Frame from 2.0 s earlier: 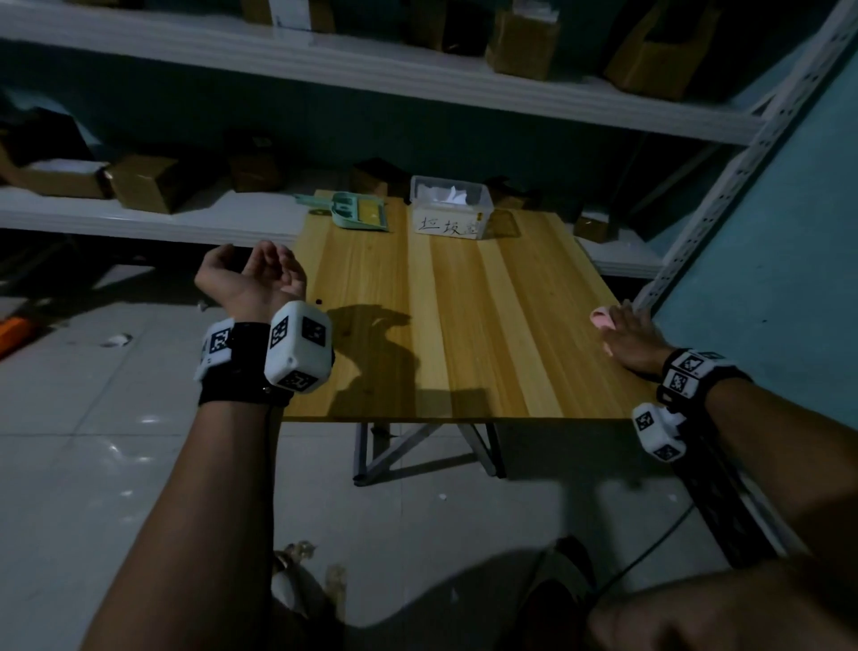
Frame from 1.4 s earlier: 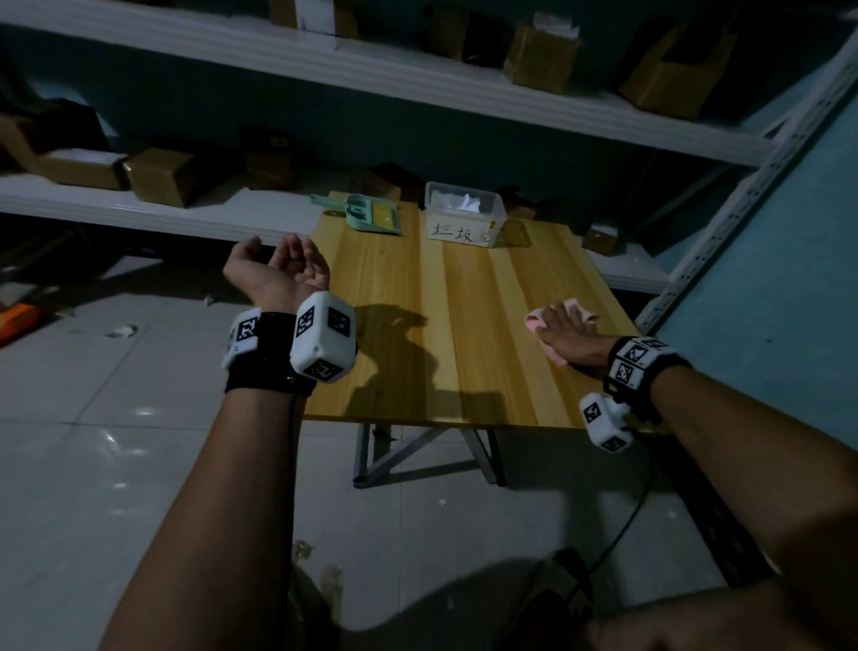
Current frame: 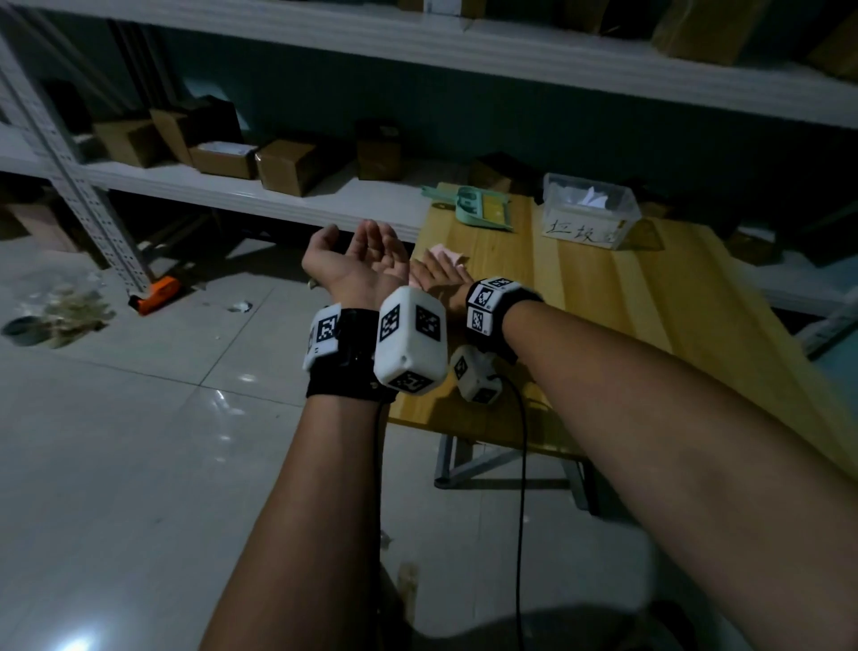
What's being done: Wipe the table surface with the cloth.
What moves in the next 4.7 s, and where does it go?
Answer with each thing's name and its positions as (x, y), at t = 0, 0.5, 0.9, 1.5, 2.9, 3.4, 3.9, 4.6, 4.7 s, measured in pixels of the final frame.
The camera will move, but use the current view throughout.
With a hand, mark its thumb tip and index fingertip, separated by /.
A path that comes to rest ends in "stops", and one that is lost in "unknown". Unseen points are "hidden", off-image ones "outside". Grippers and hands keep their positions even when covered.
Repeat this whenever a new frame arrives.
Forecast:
pink cloth: hidden (568, 284) (671, 307) (770, 334) (569, 268) (515, 257) (460, 245) (633, 281) (667, 287)
left hand: (343, 220)/(373, 219) (396, 230)/(422, 233) (422, 234)/(446, 238) (424, 230)/(451, 235) (375, 221)/(401, 222) (360, 218)/(389, 218) (378, 217)/(406, 219) (397, 226)/(421, 229) (395, 226)/(419, 230)

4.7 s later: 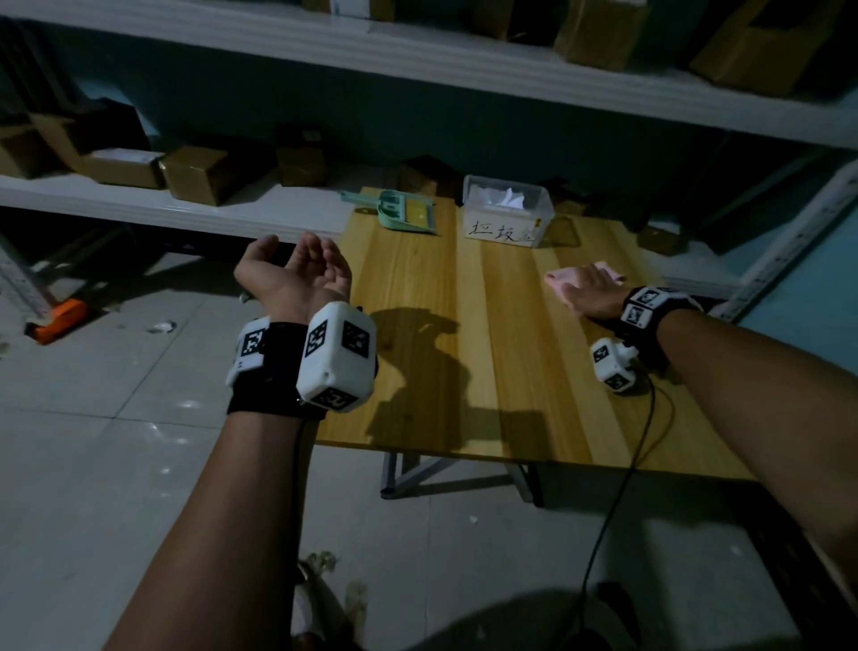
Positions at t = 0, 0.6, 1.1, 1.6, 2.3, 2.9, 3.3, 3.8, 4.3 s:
pink cloth: (581, 281) (625, 284) (627, 285) (624, 271) (600, 248) (589, 223) (578, 212) (569, 213) (564, 225)
left hand: (286, 234)/(312, 237) (319, 230)/(345, 232) (352, 236)/(377, 239) (352, 233)/(374, 236) (344, 224)/(366, 225) (367, 213)/(384, 215) (365, 208)/(387, 210) (367, 211)/(388, 212) (360, 214)/(380, 214)
right hand: (557, 285)/(568, 276) (601, 284)/(619, 280) (597, 277)/(627, 276) (603, 268)/(621, 264) (581, 241)/(599, 239) (565, 214)/(586, 220) (557, 209)/(564, 207) (539, 219)/(550, 227) (551, 229)/(557, 223)

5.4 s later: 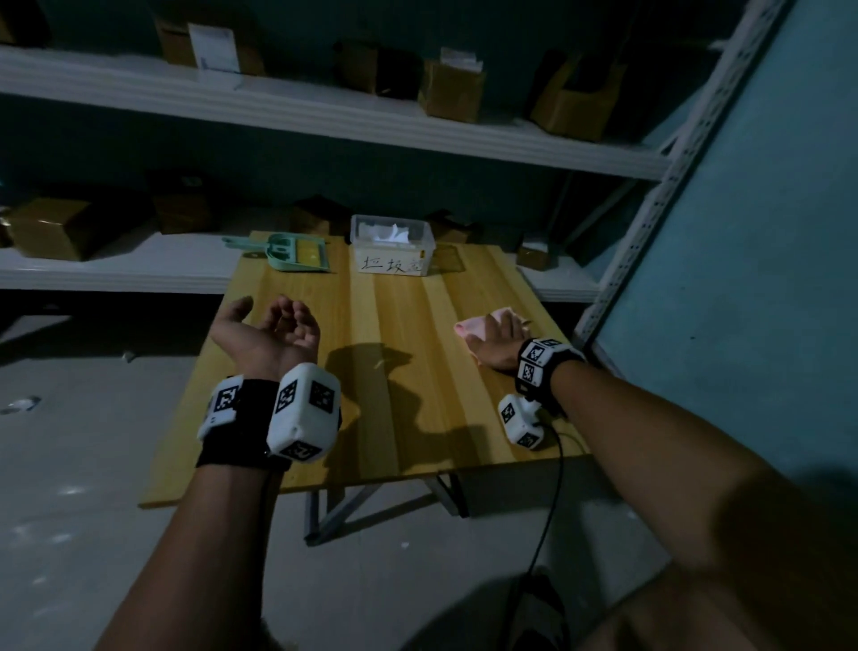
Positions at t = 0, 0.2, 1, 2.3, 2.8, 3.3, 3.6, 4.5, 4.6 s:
pink cloth: (488, 330) (494, 345) (536, 413) (392, 367) (338, 388) (280, 411) (237, 428) (462, 359) (426, 352)
left hand: (259, 296)/(283, 301) (280, 305)/(301, 310) (328, 330)/(345, 340) (205, 315)/(230, 317) (146, 308)/(175, 307) (69, 307)/(108, 305) (95, 318)/(130, 318) (109, 320)/(143, 318) (95, 316)/(130, 314)
right hand: (465, 339)/(490, 321) (471, 355)/(495, 335) (511, 432)/(534, 395) (364, 386)/(393, 356) unknown

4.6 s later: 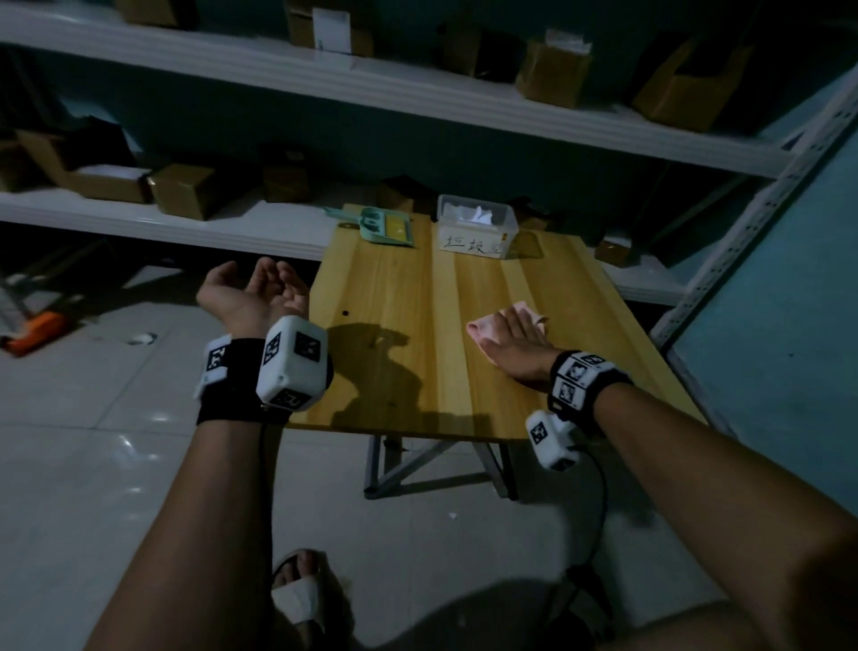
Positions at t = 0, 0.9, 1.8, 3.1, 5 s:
pink cloth: (504, 329) (346, 261) (551, 296) (371, 299) hidden
left hand: (245, 259)/(270, 260) (263, 240)/(287, 239) (282, 237)/(305, 235) (307, 239)/(329, 238) (266, 250)/(291, 247)
right hand: (474, 338)/(493, 313) (323, 298)/(324, 267) (520, 298)/(554, 287) (392, 350)/(383, 312) (317, 410)/(326, 381)

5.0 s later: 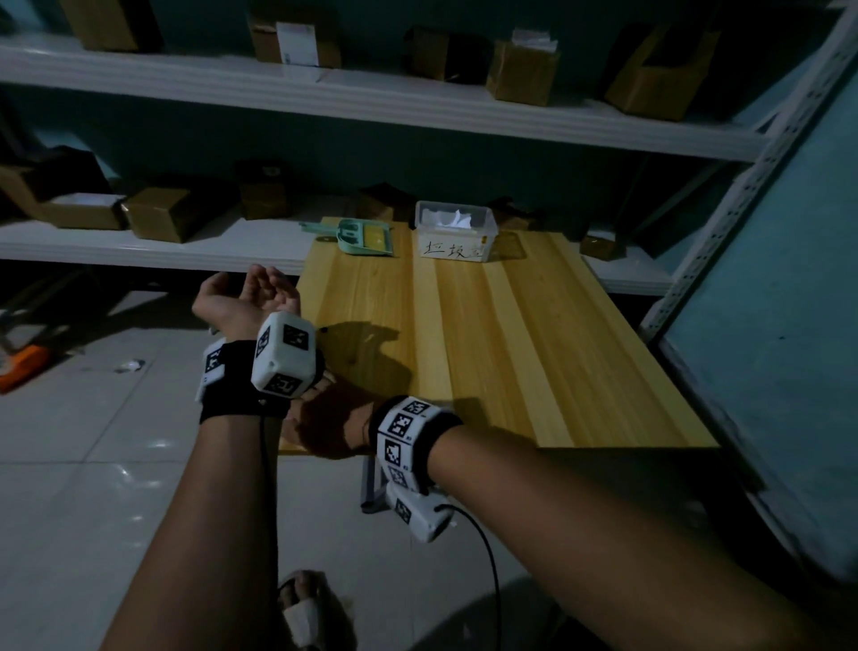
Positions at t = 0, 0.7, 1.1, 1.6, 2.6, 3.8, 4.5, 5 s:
pink cloth: hidden (608, 375) (653, 395) (547, 391) hidden (640, 381) (543, 360) (437, 344)
left hand: (233, 272)/(259, 267) (302, 284)/(321, 286) (310, 288)/(331, 292) (291, 289)/(311, 292) (224, 285)/(252, 281) (320, 285)/(337, 289) (323, 280)/(343, 285) (330, 281)/(351, 282)
right hand: (294, 435)/(304, 402) (585, 387)/(591, 360) (636, 405)/(645, 378) (529, 409)/(536, 372) (273, 452)/(283, 429) (626, 388)/(642, 365) (527, 374)/(541, 345) (424, 376)/(432, 339)

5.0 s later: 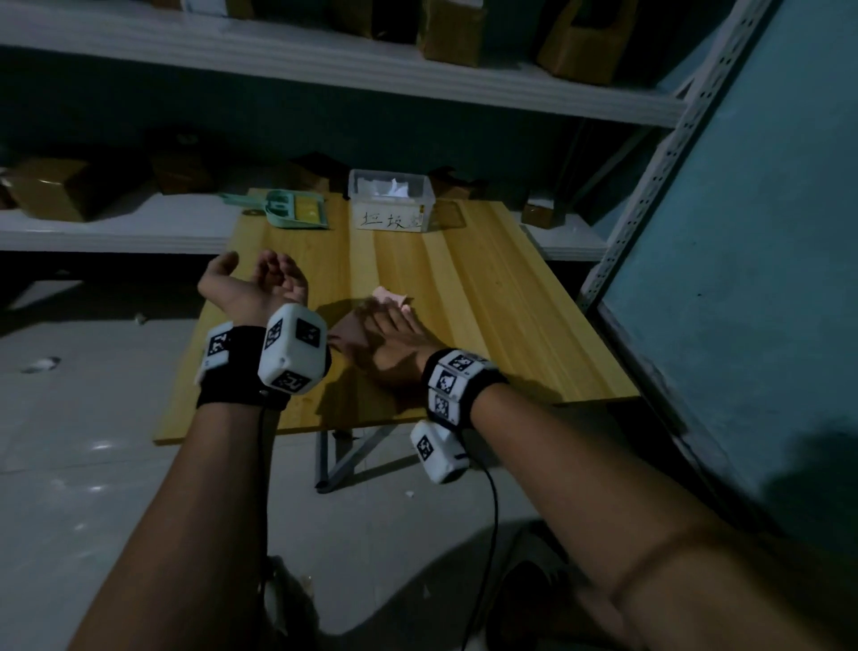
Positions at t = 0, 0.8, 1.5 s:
pink cloth: (371, 315) (448, 244) (454, 214)
left hand: (243, 253)/(267, 254) (172, 231)/(197, 232) (132, 230)/(159, 229)
right hand: (359, 349)/(367, 311) (426, 254)/(454, 242) (427, 218)/(447, 209)

